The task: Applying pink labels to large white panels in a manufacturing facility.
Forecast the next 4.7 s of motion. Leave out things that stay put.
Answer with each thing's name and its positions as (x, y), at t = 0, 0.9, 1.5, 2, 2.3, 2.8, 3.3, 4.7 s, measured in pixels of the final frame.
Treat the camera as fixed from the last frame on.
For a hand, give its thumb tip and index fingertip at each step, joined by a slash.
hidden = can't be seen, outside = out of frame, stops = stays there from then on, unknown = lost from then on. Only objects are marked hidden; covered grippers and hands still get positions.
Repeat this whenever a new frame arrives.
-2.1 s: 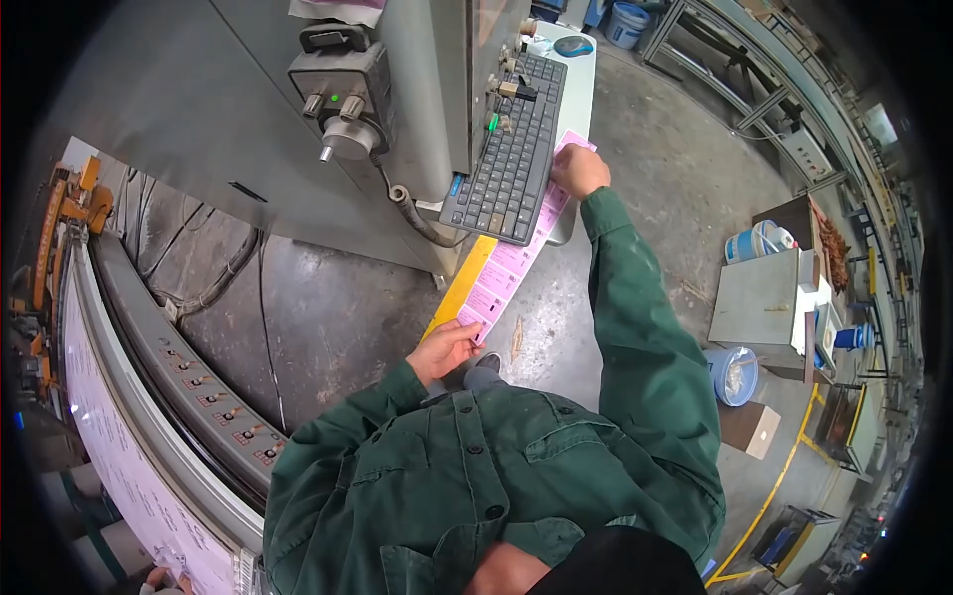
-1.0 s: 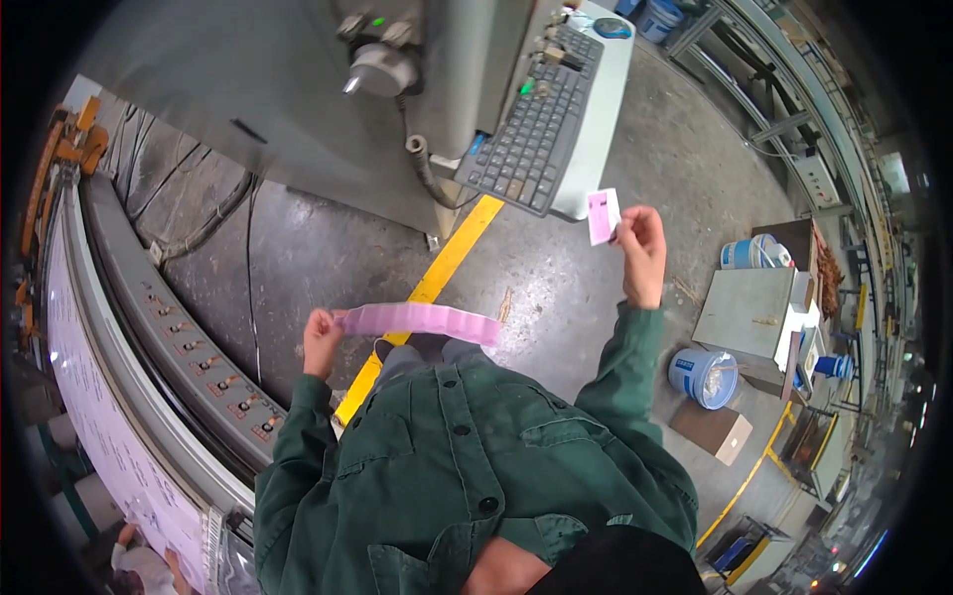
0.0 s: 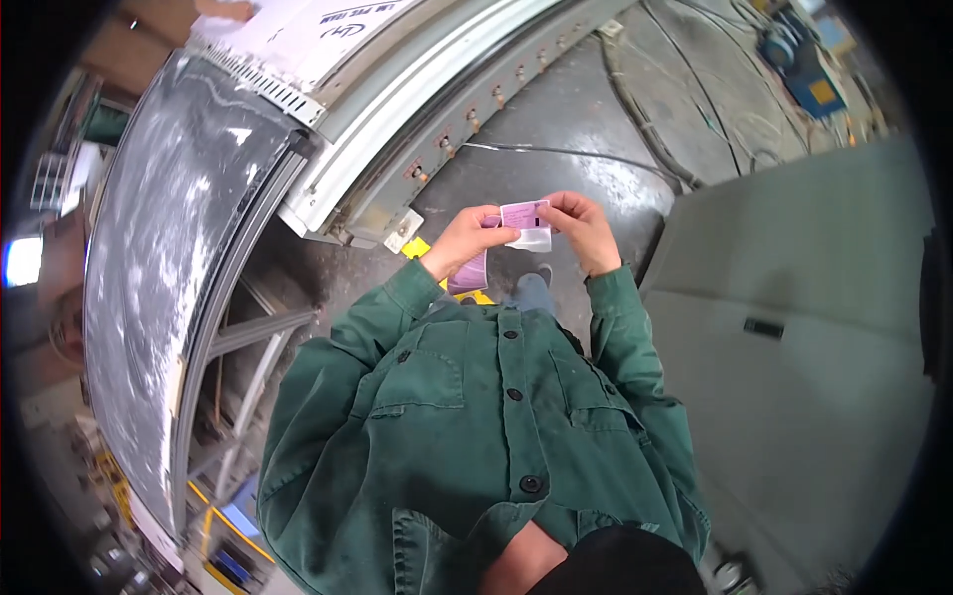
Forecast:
long strip of pink labels: (471, 271) (446, 85) outside outside outside outside outside outside
pink label: (523, 217) (415, 44) outside outside outside outside hidden outside
small white label backing paper: (529, 235) (413, 54) outside outside outside (287, 1) outside outside
left hand: (517, 235)/(520, 225) (409, 54)/(411, 56) outside outside (274, 2)/(279, 2) (275, 5)/(279, 5) (278, 3)/(282, 4) outside
right hand: (541, 209)/(538, 203) (417, 47)/(401, 49) outside outside outside outside (242, 0)/(241, 1) outside

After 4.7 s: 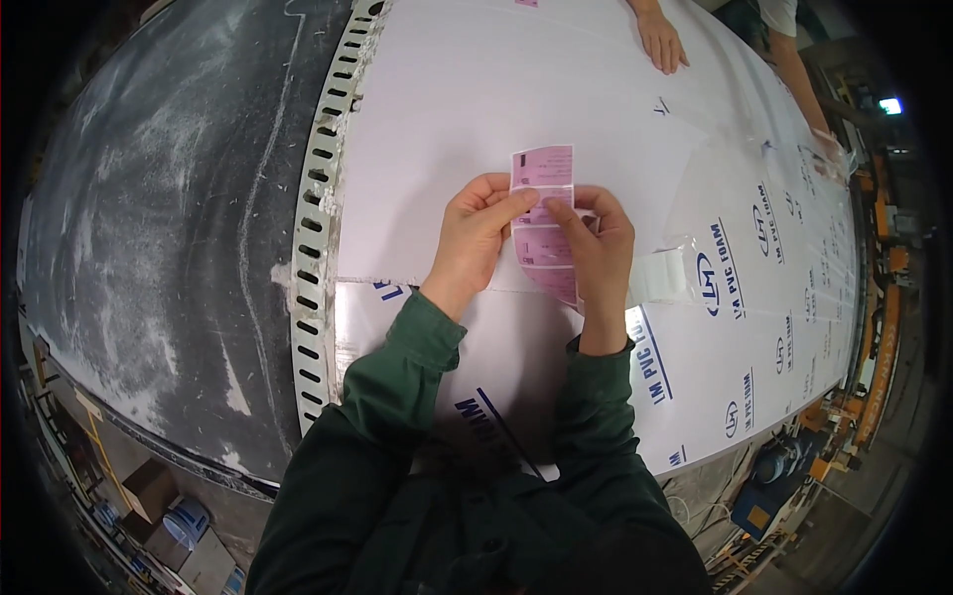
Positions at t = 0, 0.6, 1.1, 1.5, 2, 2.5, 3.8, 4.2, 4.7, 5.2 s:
long strip of pink labels: (546, 245) (540, 259) (540, 262) (468, 169) (358, 330) (318, 304) (425, 312) (456, 231) (591, 515) (635, 582)
pink label: (542, 165) (570, 188) (577, 205) (648, 203) (557, 163) (555, 182) (562, 187) stops
left hand: (532, 190)/(529, 185) (534, 220)/(548, 201) (539, 230)/(552, 219) (355, 152)/(364, 131) (242, 200)/(246, 198) (251, 187)/(254, 191) (365, 142)/(382, 140) (471, 148)/(483, 157) (602, 495)/(602, 487) (661, 582)/(684, 570)
right hand: (554, 204)/(557, 201) (558, 210)/(567, 191) (581, 222)/(581, 215) (661, 205)/(663, 200) (585, 193)/(579, 181) (576, 216)/(575, 206) (686, 392)/(694, 392) (672, 409)/(676, 416) (596, 537)/(615, 510) (630, 591)/(635, 581)

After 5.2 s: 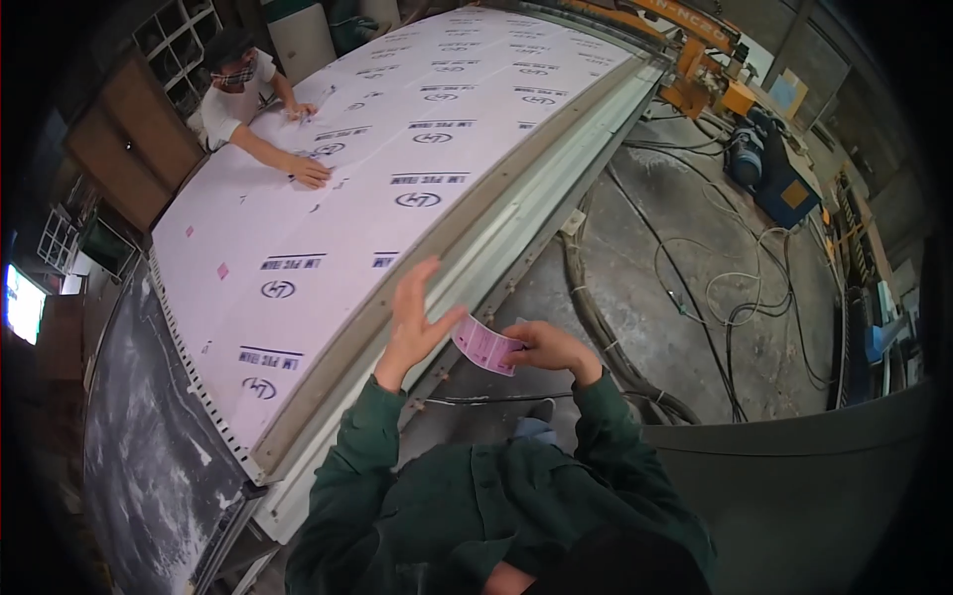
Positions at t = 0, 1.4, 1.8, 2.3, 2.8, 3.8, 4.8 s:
long strip of pink labels: (487, 345) (636, 147) (623, 134) (612, 109) (566, 103) (536, 109) (540, 112)
left hand: (462, 310)/(440, 276) (591, 140)/(588, 141) (611, 134)/(607, 136) (606, 112)/(605, 115) (544, 108)/(542, 113) (538, 102)/(542, 105) (543, 106)/(547, 107)
right hand: (504, 357)/(495, 346) (677, 148)/(681, 149) (623, 125)/(613, 118) (605, 103)/(603, 103) (578, 98)/(576, 99) (445, 103)/(444, 103) (447, 104)/(447, 102)

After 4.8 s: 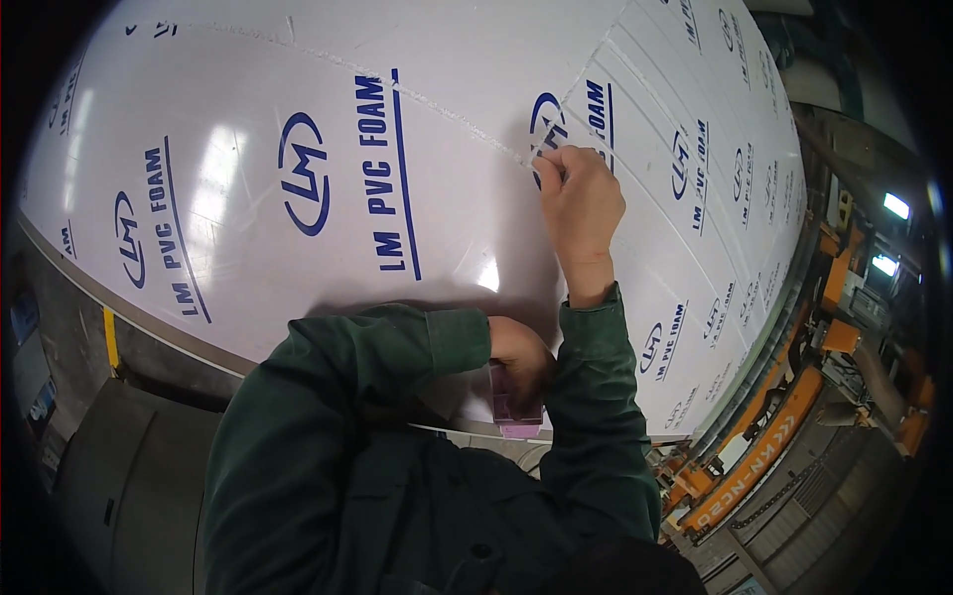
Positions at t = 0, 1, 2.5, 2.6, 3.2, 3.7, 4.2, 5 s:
long strip of pink labels: (509, 399) (509, 400) (540, 385) (546, 374) (545, 344) (550, 314) (536, 340) (538, 335)
piece of clear printed protective film: (545, 149) (542, 149) (731, 514) (705, 521) (618, 369) (625, 417) hidden hidden
left hand: (511, 418)/(526, 409) (515, 417)/(520, 407) (569, 382)/(557, 368) (576, 359)/(572, 357) (573, 336)/(568, 327) (559, 288)/(556, 283) (542, 307)/(538, 298) (544, 305)/(539, 295)
right hand: (544, 163)/(551, 164) (542, 168)/(547, 169) (732, 534)/(731, 527) (720, 527)/(723, 516) (603, 361)/(617, 343) (616, 376)/(616, 369) (653, 241)/(654, 240) (665, 218)/(667, 228)

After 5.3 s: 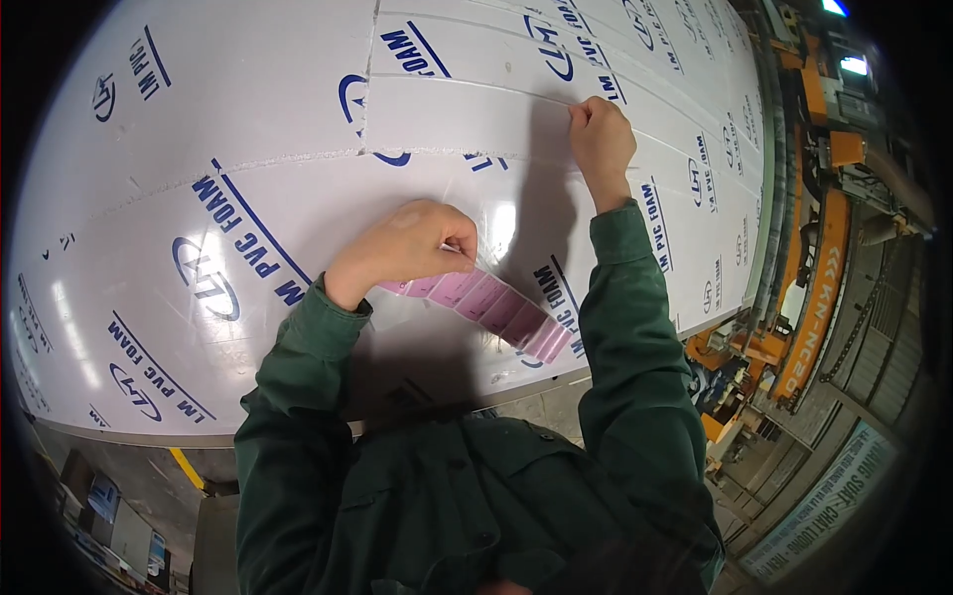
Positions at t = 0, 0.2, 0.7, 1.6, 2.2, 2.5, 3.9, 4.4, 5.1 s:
narrow strip of clear protective film: hidden hidden hidden hidden hidden hidden (633, 156) (622, 142) (606, 134)
right hand: (570, 109)/(581, 117) (569, 107)/(583, 117) (576, 109)/(585, 117) (607, 164)/(614, 165) (612, 162)/(613, 165) (615, 163)/(614, 164) (616, 153)/(624, 152) (615, 141)/(617, 138) (602, 130)/(606, 128)

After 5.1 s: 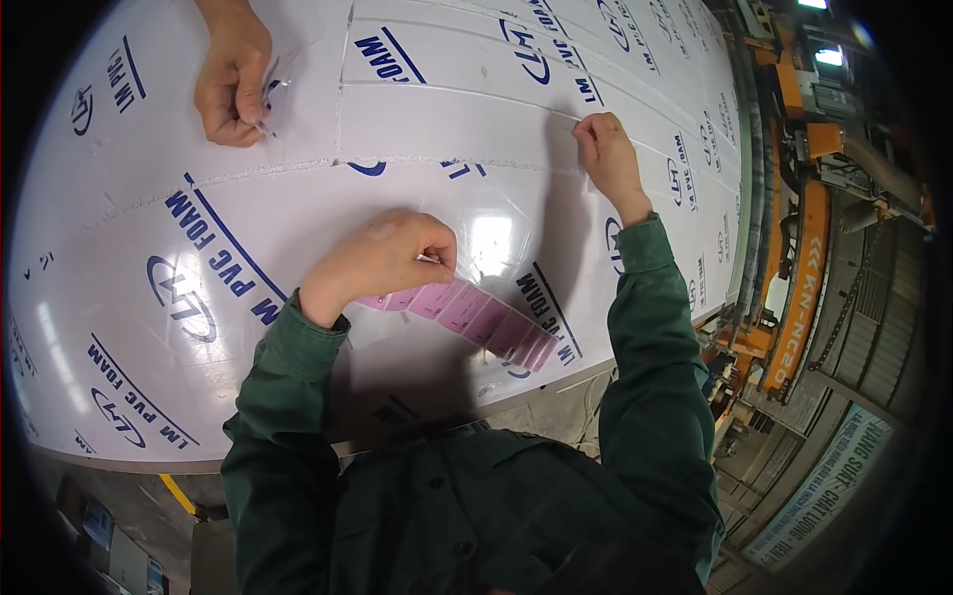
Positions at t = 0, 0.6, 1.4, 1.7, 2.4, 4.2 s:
long strip of pink labels: (462, 308) (463, 309) (467, 309) (469, 308) (601, 285) (598, 293)
narrow strip of clear protective film: (584, 137) (591, 154) (814, 338) (745, 399) (641, 301) hidden
left hand: (444, 278)/(435, 268) (443, 279)/(435, 269) (435, 276)/(430, 270) (428, 269)/(425, 265) (603, 263)/(599, 259) (597, 273)/(590, 267)
right hand: (580, 134)/(584, 131) (586, 123)/(592, 123) (825, 382)/(826, 385) (791, 422)/(787, 415) (673, 233)/(676, 229) (669, 187)/(668, 190)

